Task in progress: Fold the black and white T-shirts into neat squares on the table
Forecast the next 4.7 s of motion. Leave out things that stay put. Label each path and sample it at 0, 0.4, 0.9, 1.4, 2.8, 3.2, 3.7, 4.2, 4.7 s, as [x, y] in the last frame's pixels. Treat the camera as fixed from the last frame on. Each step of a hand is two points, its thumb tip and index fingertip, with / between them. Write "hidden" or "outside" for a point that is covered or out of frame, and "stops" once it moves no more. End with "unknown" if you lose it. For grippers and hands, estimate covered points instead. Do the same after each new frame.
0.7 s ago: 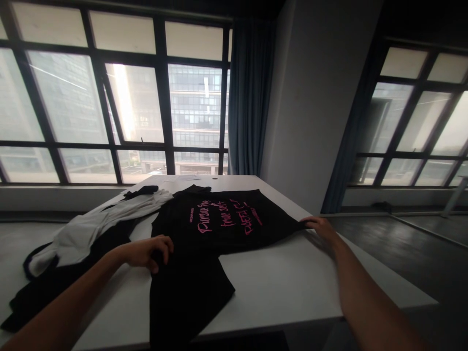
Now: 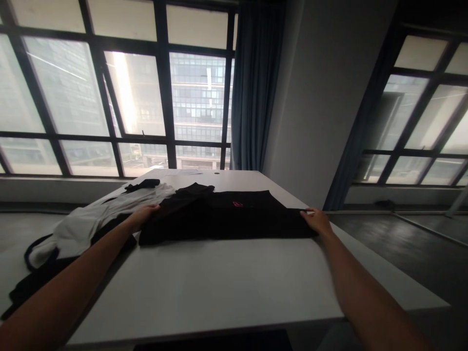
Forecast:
black T-shirt with pink lettering: [227, 216] [224, 217] [226, 220] [226, 222] [230, 233] [229, 232] [231, 232] [229, 234] [226, 240]
left hand: [166, 210]/[163, 214] [164, 225]/[162, 216] [154, 242]/[155, 227] [154, 244]/[155, 230] [168, 227]/[162, 226] [164, 220]/[166, 216] [177, 224]/[175, 218] [184, 220]/[189, 215] [192, 198]/[189, 199]
right hand: [303, 213]/[305, 212] [300, 222]/[298, 214] [306, 225]/[302, 214] [308, 224]/[308, 219] unknown

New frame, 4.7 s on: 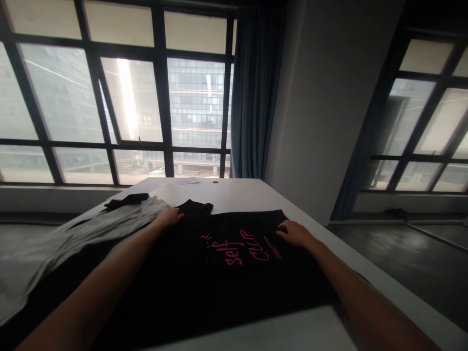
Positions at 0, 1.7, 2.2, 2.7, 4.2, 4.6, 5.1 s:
black T-shirt with pink lettering: [223, 265] [229, 275] [227, 275] [225, 279] [228, 273] [228, 273] [232, 274]
left hand: [183, 215]/[180, 215] [156, 254]/[159, 250] [141, 293]/[156, 285] [133, 259]/[126, 281] [166, 271]/[168, 251] [167, 274]/[169, 252] [146, 337]/[167, 297]
right hand: [278, 232]/[277, 230] [310, 243]/[299, 235] [311, 247]/[297, 240] [310, 246]/[299, 240] [278, 246]/[275, 237] [281, 241]/[280, 234] [299, 241]/[302, 234]

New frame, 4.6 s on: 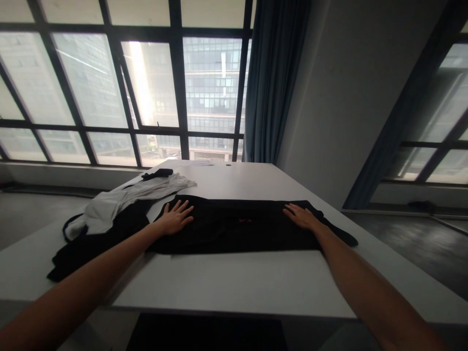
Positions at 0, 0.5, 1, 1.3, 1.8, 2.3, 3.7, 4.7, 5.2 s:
black T-shirt with pink lettering: [240, 225] [243, 226] [266, 215] [263, 211] [247, 209] [248, 208] [215, 231] [228, 222] [228, 222]
left hand: [195, 220]/[195, 209] [187, 249]/[197, 232] [218, 214]/[224, 210] [210, 199]/[215, 197] [204, 192]/[211, 187] [246, 220]/[246, 223] [189, 189]/[186, 181] [219, 186]/[217, 181] [217, 203]/[217, 196]
right hand: [285, 208]/[286, 204] [301, 210]/[306, 206] [336, 208]/[339, 204] [327, 212]/[331, 214] [294, 213]/[294, 214] [290, 218]/[287, 214] [215, 187]/[218, 182] [234, 183]/[238, 180] [236, 200]/[238, 196]

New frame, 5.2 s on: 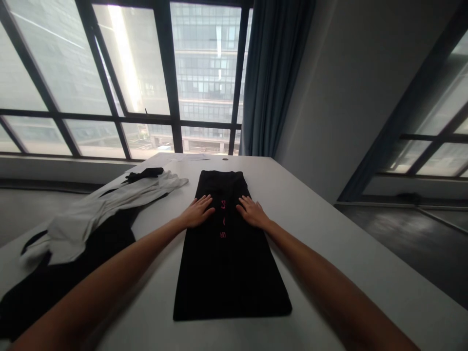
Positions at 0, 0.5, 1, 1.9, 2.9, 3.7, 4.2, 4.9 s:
black T-shirt with pink lettering: [225, 229] [225, 229] [225, 229] [228, 228] [228, 223] [224, 219] [221, 220] [224, 224]
left hand: [215, 212]/[215, 201] [213, 246]/[216, 227] [213, 276]/[222, 246] [180, 262]/[191, 258] [190, 230]/[194, 226] [201, 236]/[204, 222] [205, 248]/[206, 227] [196, 258]/[201, 255]
right hand: [236, 207]/[238, 200] [241, 229]/[242, 218] [243, 245]/[243, 226] [282, 263]/[263, 248] [265, 229]/[262, 223] [249, 230]/[247, 215] [236, 245]/[237, 225] [259, 260]/[256, 256]

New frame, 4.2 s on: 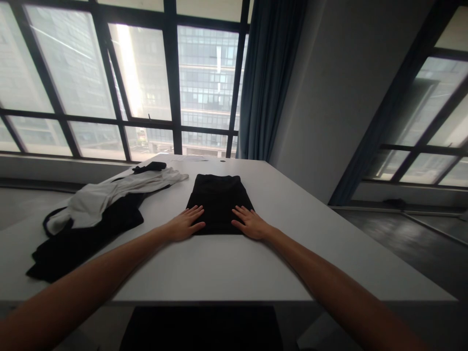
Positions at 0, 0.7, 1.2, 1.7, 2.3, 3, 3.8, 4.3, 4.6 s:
black T-shirt with pink lettering: [219, 204] [221, 202] [223, 218] [223, 217] [224, 218] [218, 212] stops
left hand: [204, 224]/[205, 210] [198, 225]/[201, 226] [208, 225]/[211, 212] [191, 221]/[202, 215] [192, 222]/[198, 224] [190, 203]/[188, 196] [207, 216]/[210, 208] [203, 220]/[203, 209] [205, 220]/[201, 209]
right hand: [231, 222]/[232, 210] [249, 229]/[248, 229] [236, 221]/[235, 208] [250, 216]/[243, 209] [259, 221]/[252, 221] [244, 202]/[243, 198] [228, 215]/[227, 204] [233, 214]/[237, 206] [219, 208]/[223, 200]

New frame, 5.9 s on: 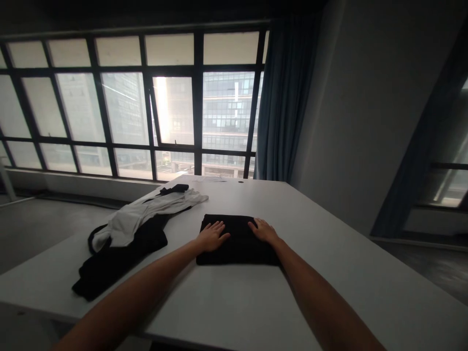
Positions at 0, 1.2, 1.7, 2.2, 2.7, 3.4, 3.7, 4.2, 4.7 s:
black T-shirt with pink lettering: [237, 240] [310, 239] [359, 256] [384, 268] stops
white T-shirt: [146, 211] [146, 211] [146, 211] [143, 214] [170, 210] [226, 235] [237, 232] [229, 273] [229, 286]
left hand: [230, 234]/[227, 225] [225, 257]/[227, 241] [223, 257]/[227, 246] [178, 213]/[175, 208] [193, 212]/[197, 210] [225, 249]/[225, 247] [227, 244]/[222, 246] [224, 252]/[225, 241] [231, 239]/[229, 241]
right hand: [249, 224]/[253, 220] [338, 239]/[357, 236] [412, 272]/outside unknown

